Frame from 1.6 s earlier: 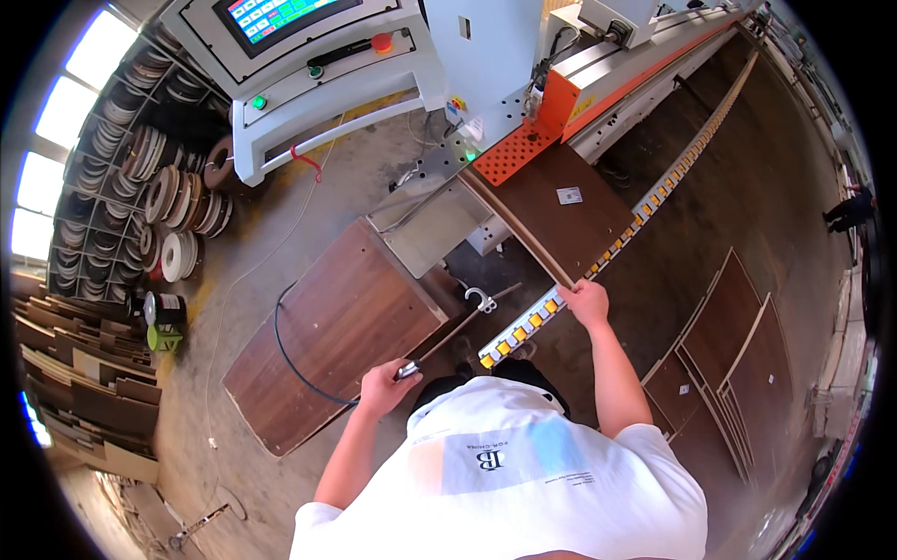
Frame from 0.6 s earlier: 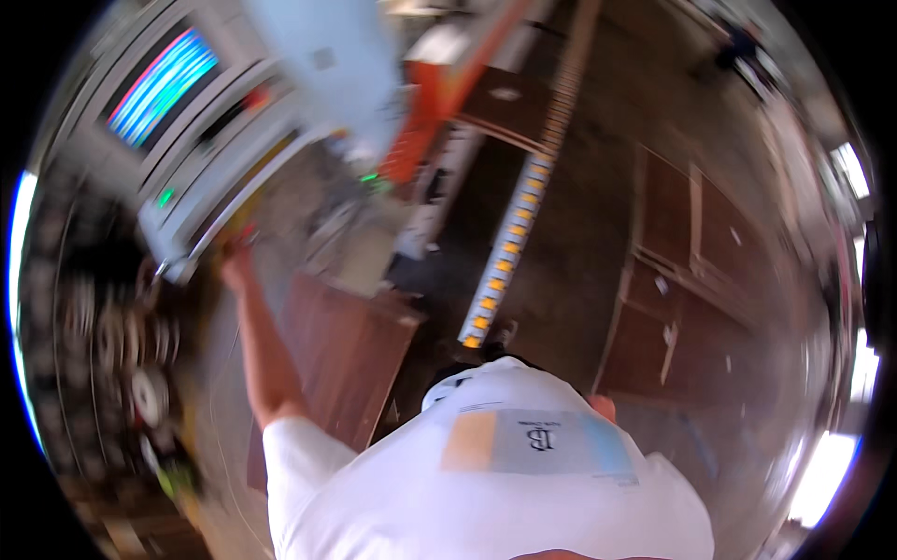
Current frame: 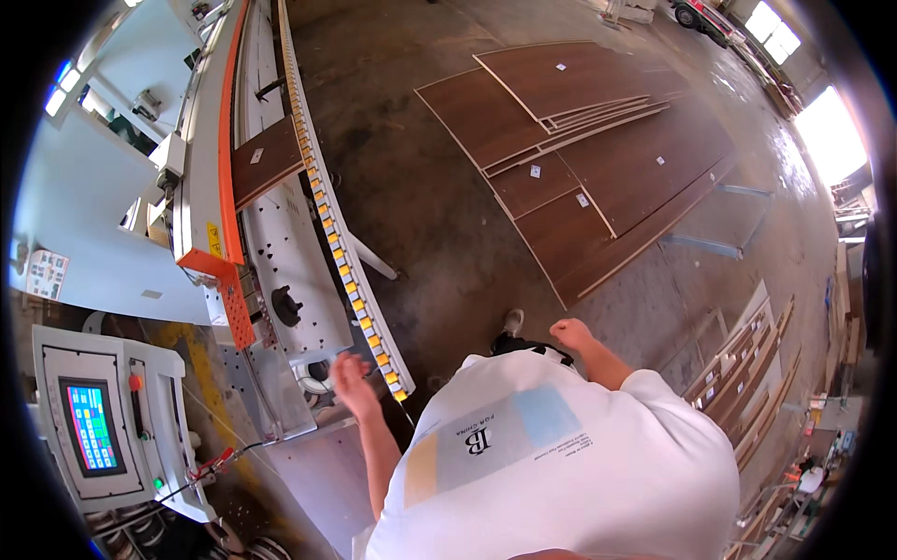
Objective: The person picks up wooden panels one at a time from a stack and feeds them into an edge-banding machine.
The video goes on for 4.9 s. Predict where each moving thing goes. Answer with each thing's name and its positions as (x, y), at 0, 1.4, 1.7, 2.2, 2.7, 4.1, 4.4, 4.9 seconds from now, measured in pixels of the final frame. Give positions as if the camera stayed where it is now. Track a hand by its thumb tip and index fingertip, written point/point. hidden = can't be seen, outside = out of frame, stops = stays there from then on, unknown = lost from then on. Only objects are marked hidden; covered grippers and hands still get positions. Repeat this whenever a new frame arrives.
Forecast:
left hand: (351, 361)/(348, 353) (464, 220)/(461, 226) (456, 210)/(456, 214) (452, 235)/(452, 239) (468, 218)/(468, 224) outside outside (539, 120)/(538, 122)
right hand: (555, 331)/(556, 333) (589, 274)/(587, 282) (583, 262)/(583, 270) (579, 249)/(578, 257) (584, 262)/(582, 268) (543, 290)/(540, 299) (544, 281)/(540, 291) (557, 254)/(554, 262)

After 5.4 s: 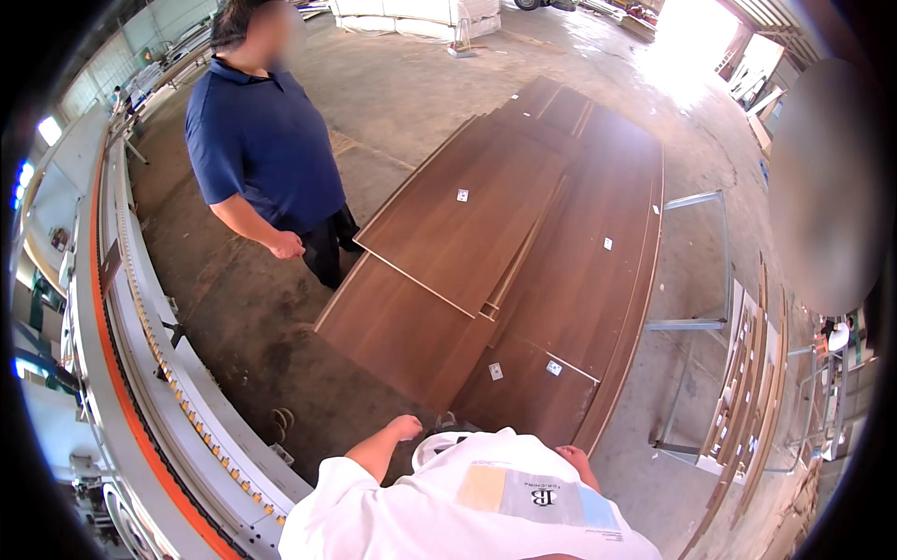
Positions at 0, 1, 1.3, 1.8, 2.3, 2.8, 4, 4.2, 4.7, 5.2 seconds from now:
left hand: (424, 430)/(422, 432) (438, 415)/(438, 417) (440, 409)/(441, 410) (449, 395)/(452, 400) (447, 381)/(451, 380) (458, 309)/(456, 316) (440, 402)/(440, 403) (446, 409)/(446, 412) (451, 422)/(450, 423) (445, 389)/(445, 392)
right hand: (557, 450)/(557, 451) (551, 469)/(550, 471) (549, 480)/(548, 484) (548, 498)/(546, 502) (539, 501)/(537, 505) (534, 500)/(532, 503) (559, 456)/(555, 459) (558, 451)/(554, 454) (563, 457)/(560, 458) (556, 477)/(553, 479)

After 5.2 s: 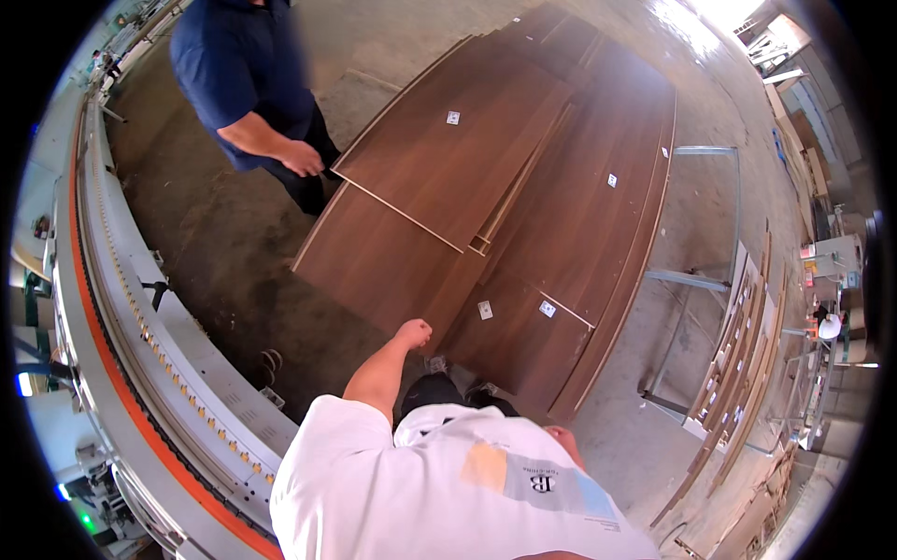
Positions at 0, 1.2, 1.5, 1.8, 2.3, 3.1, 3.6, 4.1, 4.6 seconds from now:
large brown wooden panel: (457, 133) (452, 191) (451, 190) (450, 190) (450, 190) (473, 186) (465, 189) stops
left hand: (430, 329)/(430, 333) (440, 334)/(441, 339) (387, 395)/(389, 399) (387, 423)/(389, 427) (407, 392)/(408, 394) (416, 340)/(414, 334) (436, 15)/(435, 6) (446, 311)/(445, 316) (377, 418)/(380, 422)
right hand: (544, 430)/(541, 432) (496, 369)/(496, 375) (475, 331)/(474, 333) (465, 314)/(467, 315) (474, 313)/(475, 317) (492, 332)/(502, 330) (532, 400)/(535, 398) (504, 360)/(506, 360) (490, 315)/(502, 317)

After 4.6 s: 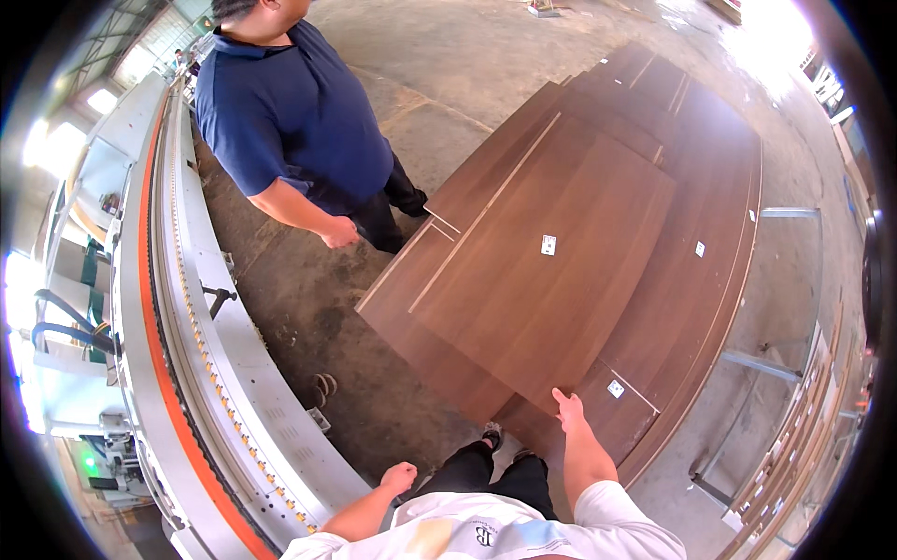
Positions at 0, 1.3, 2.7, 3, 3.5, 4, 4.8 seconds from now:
large brown wooden panel: (547, 255) (615, 304) (527, 457) (505, 520) outside outside outside
left hand: (416, 471)/(418, 475) (493, 392)/(497, 395) (505, 497)/(507, 486) outside/(522, 549) outside outside outside
right hand: (555, 389)/(567, 390) (660, 471)/(672, 452) (675, 480)/(664, 475) (692, 480)/(677, 477) (662, 487)/(655, 483) (616, 540)/(618, 530) (578, 532)/(584, 516)

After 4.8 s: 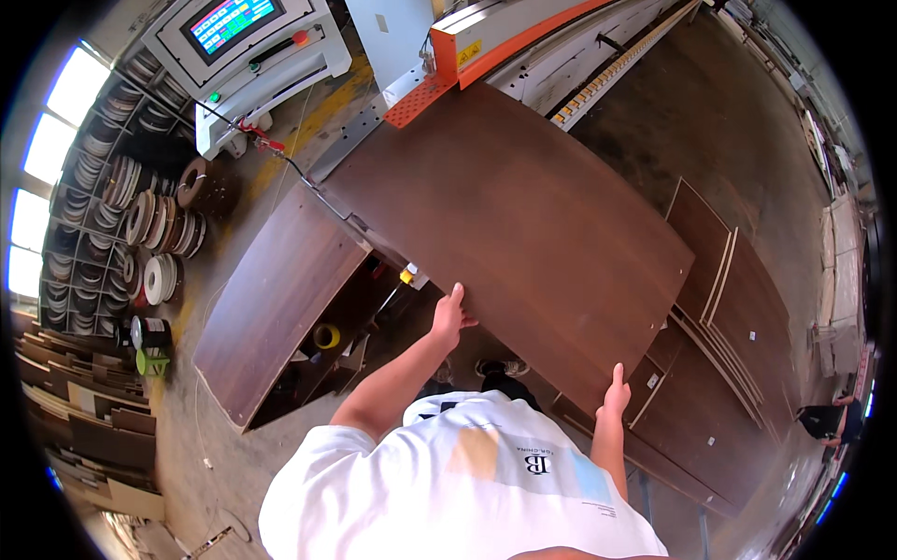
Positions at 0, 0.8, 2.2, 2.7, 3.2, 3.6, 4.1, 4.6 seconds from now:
large brown wooden panel: (516, 231) (690, 34) stops
large brown wooden panel: (751, 319) (751, 319) (741, 316) (739, 313) (721, 320) (717, 318) (750, 358) (753, 312)
left hand: (459, 284)/(474, 291) (562, 324)/(558, 330) (702, 324)/(693, 297) (698, 293)/(690, 288) (655, 334)/(648, 331) (654, 284)/(668, 277) (673, 356)/(687, 350) (758, 307)/(747, 310)
right hand: (621, 364)/(615, 370) (588, 418)/(579, 421) (555, 422)/(543, 419) (576, 415)/(565, 413) (631, 378)/(624, 379) (650, 378)/(642, 381) (744, 432)/(741, 438) (717, 376)/(724, 383)

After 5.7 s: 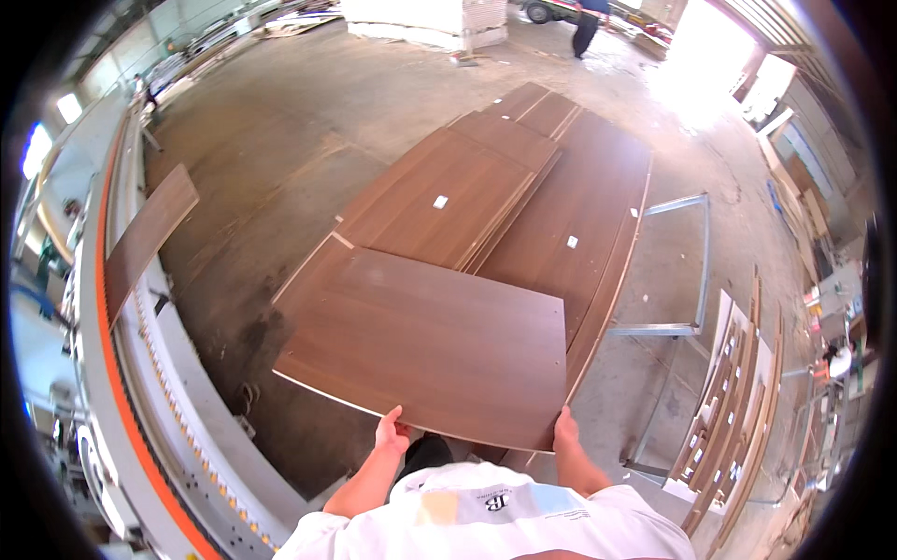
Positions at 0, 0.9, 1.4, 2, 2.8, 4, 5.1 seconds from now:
large brown wooden panel: (437, 343) (377, 502) outside outside (321, 517) (256, 461) (256, 461)
left hand: (400, 407)/(398, 403) outside outside outside outside outside (359, 443)/(362, 446)
right hand: (564, 406)/(560, 419) (551, 449)/(540, 456) (540, 511)/(530, 511) (500, 545)/(500, 536) (439, 498)/(442, 491) (510, 498)/(516, 502) (473, 389)/(475, 401)

